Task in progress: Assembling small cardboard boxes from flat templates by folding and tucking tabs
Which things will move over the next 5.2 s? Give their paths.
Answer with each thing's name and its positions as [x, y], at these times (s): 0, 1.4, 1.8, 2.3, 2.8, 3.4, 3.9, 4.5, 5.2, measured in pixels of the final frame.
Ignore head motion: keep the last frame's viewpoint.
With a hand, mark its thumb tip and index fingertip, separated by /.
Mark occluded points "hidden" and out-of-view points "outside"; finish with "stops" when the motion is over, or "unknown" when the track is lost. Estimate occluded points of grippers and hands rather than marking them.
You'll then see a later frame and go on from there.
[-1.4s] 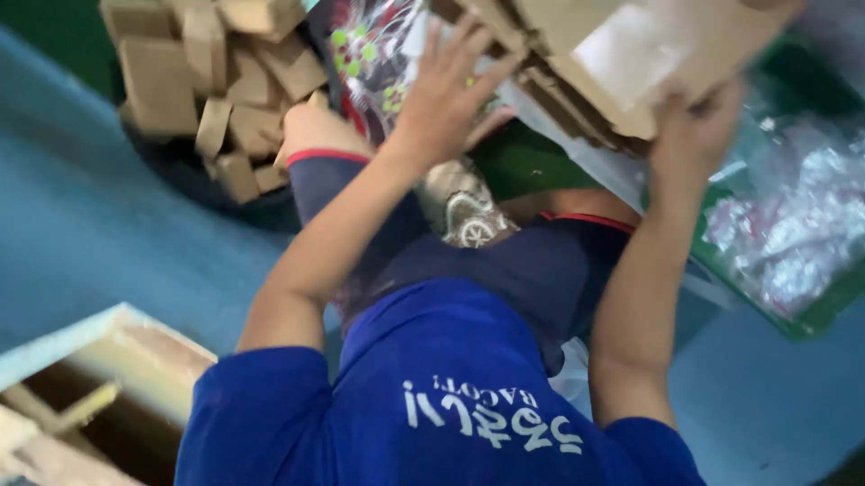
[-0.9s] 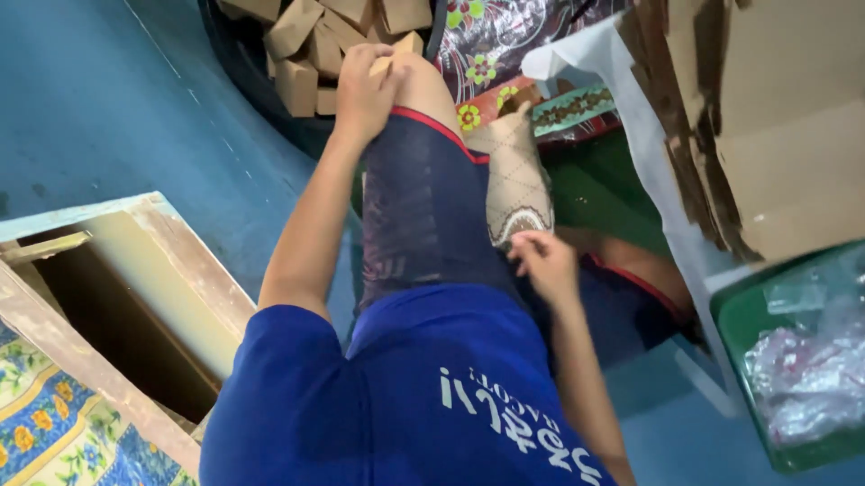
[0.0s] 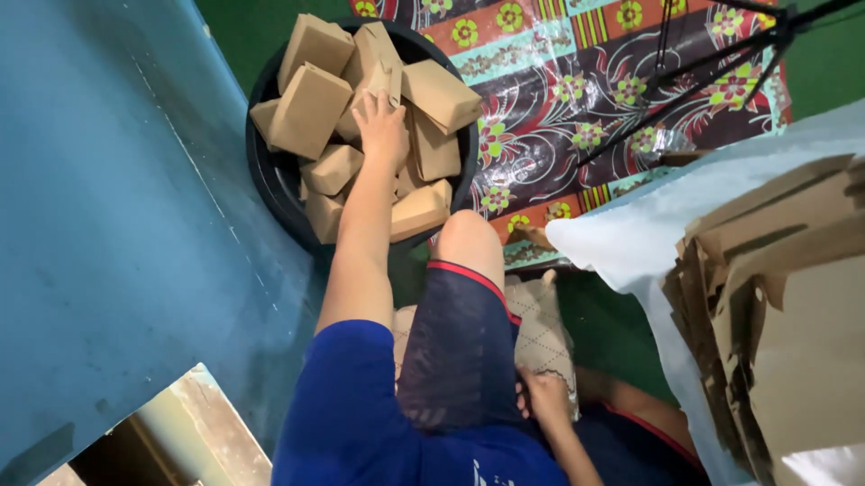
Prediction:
brown cardboard food box: [370, 97] [538, 346] outside [583, 473] [586, 463] [563, 445] [576, 475] outside [555, 456]
left hand: [396, 128]/[402, 112] [481, 415]/[489, 411] outside [550, 479]/[542, 417] outside/[577, 440] [542, 479]/[555, 468] [568, 440]/[591, 431] [606, 467]/[614, 457] [575, 415]/[569, 392]
right hand: [519, 364]/[516, 393] [611, 410]/[574, 343] outside/[617, 445] outside/[621, 449] outside/[599, 422] [572, 455]/[590, 394] outside/[631, 451] outside [614, 480]/[643, 464]

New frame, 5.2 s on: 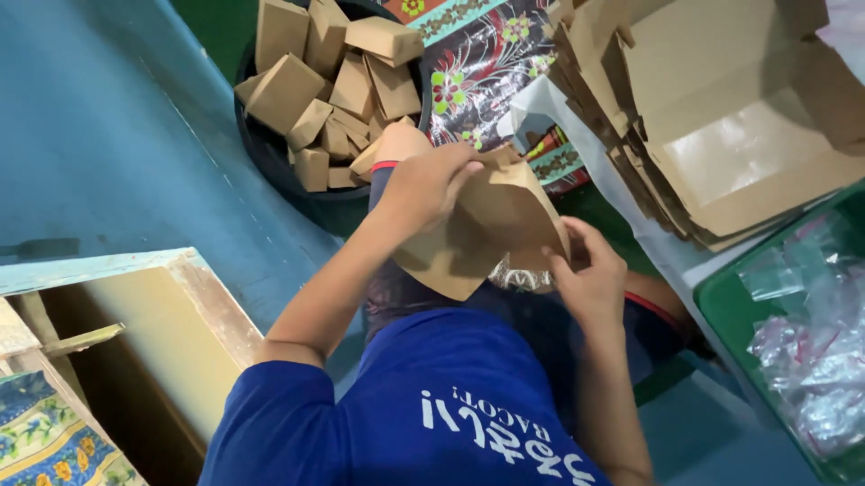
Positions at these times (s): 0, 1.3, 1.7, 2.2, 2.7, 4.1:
brown cardboard food box: [480, 227] [475, 242] stops
left hand: [479, 168]/[478, 163] [512, 224]/[513, 216] [509, 223]/[512, 217] [512, 224]/[513, 218] [512, 223]/[511, 217] [507, 209]/[508, 201]
right hand: [544, 247]/[561, 218] [537, 247]/[553, 228] [540, 243]/[547, 238] stops

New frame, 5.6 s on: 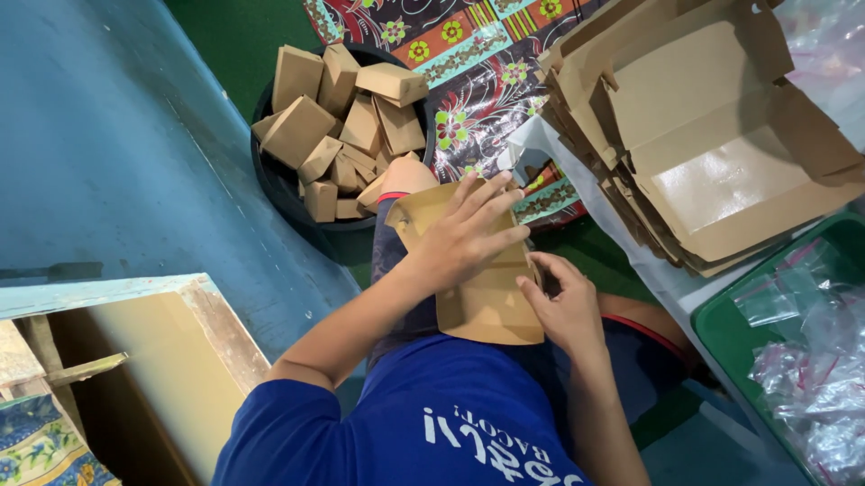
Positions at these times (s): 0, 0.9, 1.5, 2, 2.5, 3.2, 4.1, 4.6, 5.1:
brown cardboard food box: [476, 267] [475, 268] [475, 270] [510, 255] [521, 238] [512, 271] [495, 247] [501, 237] [505, 247]
left hand: [513, 233]/[527, 229] [513, 237]/[517, 232] [513, 236]/[512, 230] [506, 218]/[506, 218] [492, 232]/[488, 224] [513, 297]/[524, 263] [513, 254]/[527, 234] [502, 226]/[518, 218] [448, 198]/[452, 146]
right hand: [518, 281]/[529, 254] [516, 284]/[526, 257] [514, 285]/[524, 256] [538, 268]/[551, 234] [567, 268]/[567, 248] [544, 282]/[542, 282] [548, 272]/[568, 245] [575, 258]/[617, 238] [576, 260]/[591, 246]

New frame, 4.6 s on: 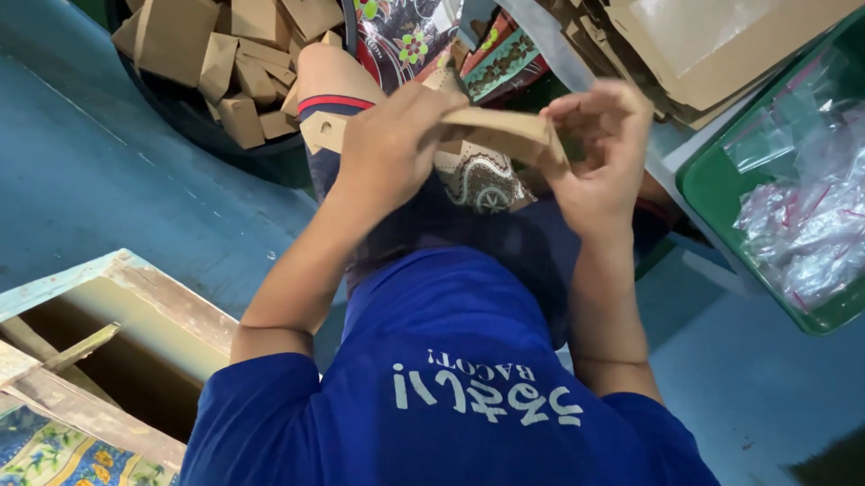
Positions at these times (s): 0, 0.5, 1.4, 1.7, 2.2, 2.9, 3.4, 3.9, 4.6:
brown cardboard food box: [446, 132] [454, 144] [449, 191] [442, 197] [475, 198] [454, 165] [457, 179] [458, 157] [468, 136]
left hand: [444, 117]/[463, 102] [366, 94]/[345, 13] [477, 140]/[494, 123] [513, 213]/[512, 137] [489, 194]/[484, 140] [464, 196]/[468, 157] [436, 161]/[475, 98] [458, 110]/[469, 103] [472, 88]/[481, 72]
right hand: [541, 139]/[590, 104] [542, 140]/[559, 119] [510, 177]/[522, 128] [515, 168]/[519, 123] unknown

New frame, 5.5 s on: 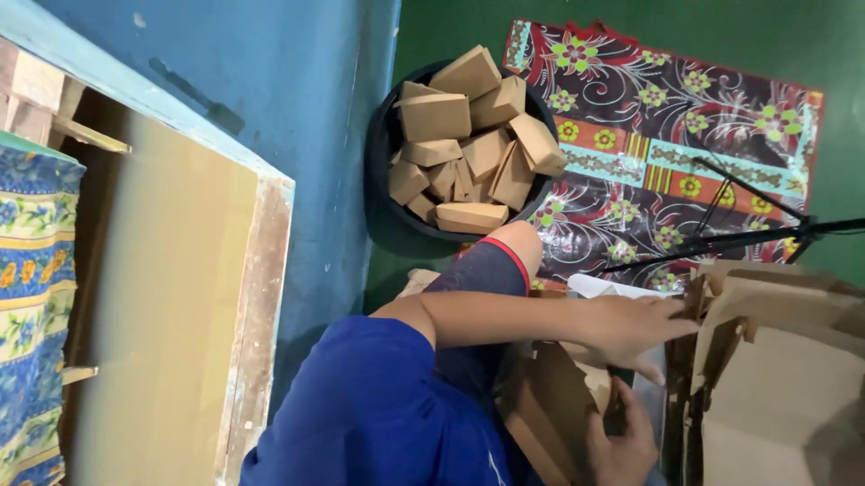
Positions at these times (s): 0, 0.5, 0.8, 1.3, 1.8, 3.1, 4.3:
brown cardboard food box: [554, 402] [551, 404] [552, 411] [547, 408] [540, 408] [532, 405] [545, 419]
left hand: [660, 386]/[700, 326] [596, 421]/[608, 398] [639, 388]/[696, 343] [632, 379]/[699, 355] [634, 376]/[698, 354] [566, 360]/[605, 390] [572, 364]/[569, 367]
right hand: [599, 409]/[618, 381] [593, 406]/[616, 385] [589, 407]/[609, 377] [595, 406]/[618, 384] [593, 407]/[615, 385] [590, 425]/[612, 392] outside/[648, 454]

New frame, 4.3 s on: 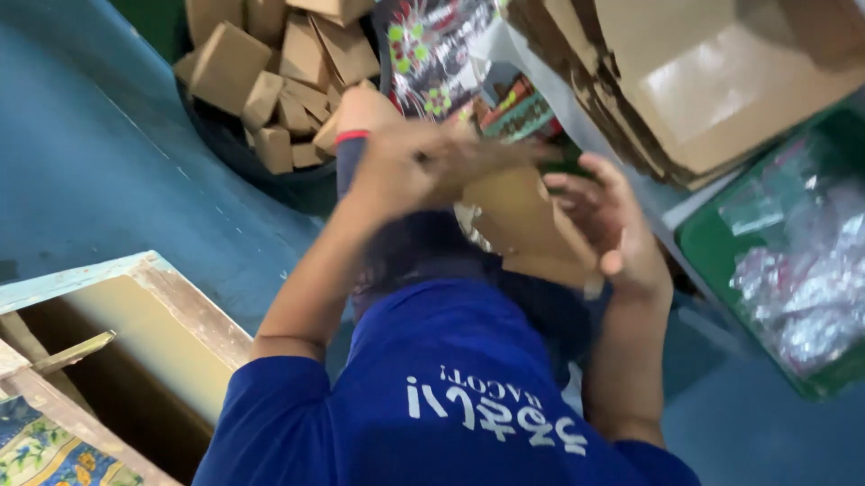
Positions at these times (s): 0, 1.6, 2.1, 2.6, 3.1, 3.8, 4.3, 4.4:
brown cardboard food box: [520, 209] [694, 118] stops
small brown cardboard box: [270, 144] [270, 144] [270, 144] [259, 134] [243, 90] [473, 160] [456, 198] [448, 202]
left hand: [456, 154]/[452, 159] [328, 129]/[325, 127] [289, 172]/[286, 138] [272, 159]/[278, 137] [269, 127]/[211, 106] [419, 179]/[428, 120] [460, 224]/[462, 210] [477, 241]/[477, 229]
right hand: [611, 274]/[588, 157] [643, 189]/[665, 185] [474, 204]/[471, 200] [455, 197]/[452, 189] [434, 196]/[433, 182] [458, 194]/[518, 176] [515, 248]/[487, 188] [493, 219]/[496, 183]

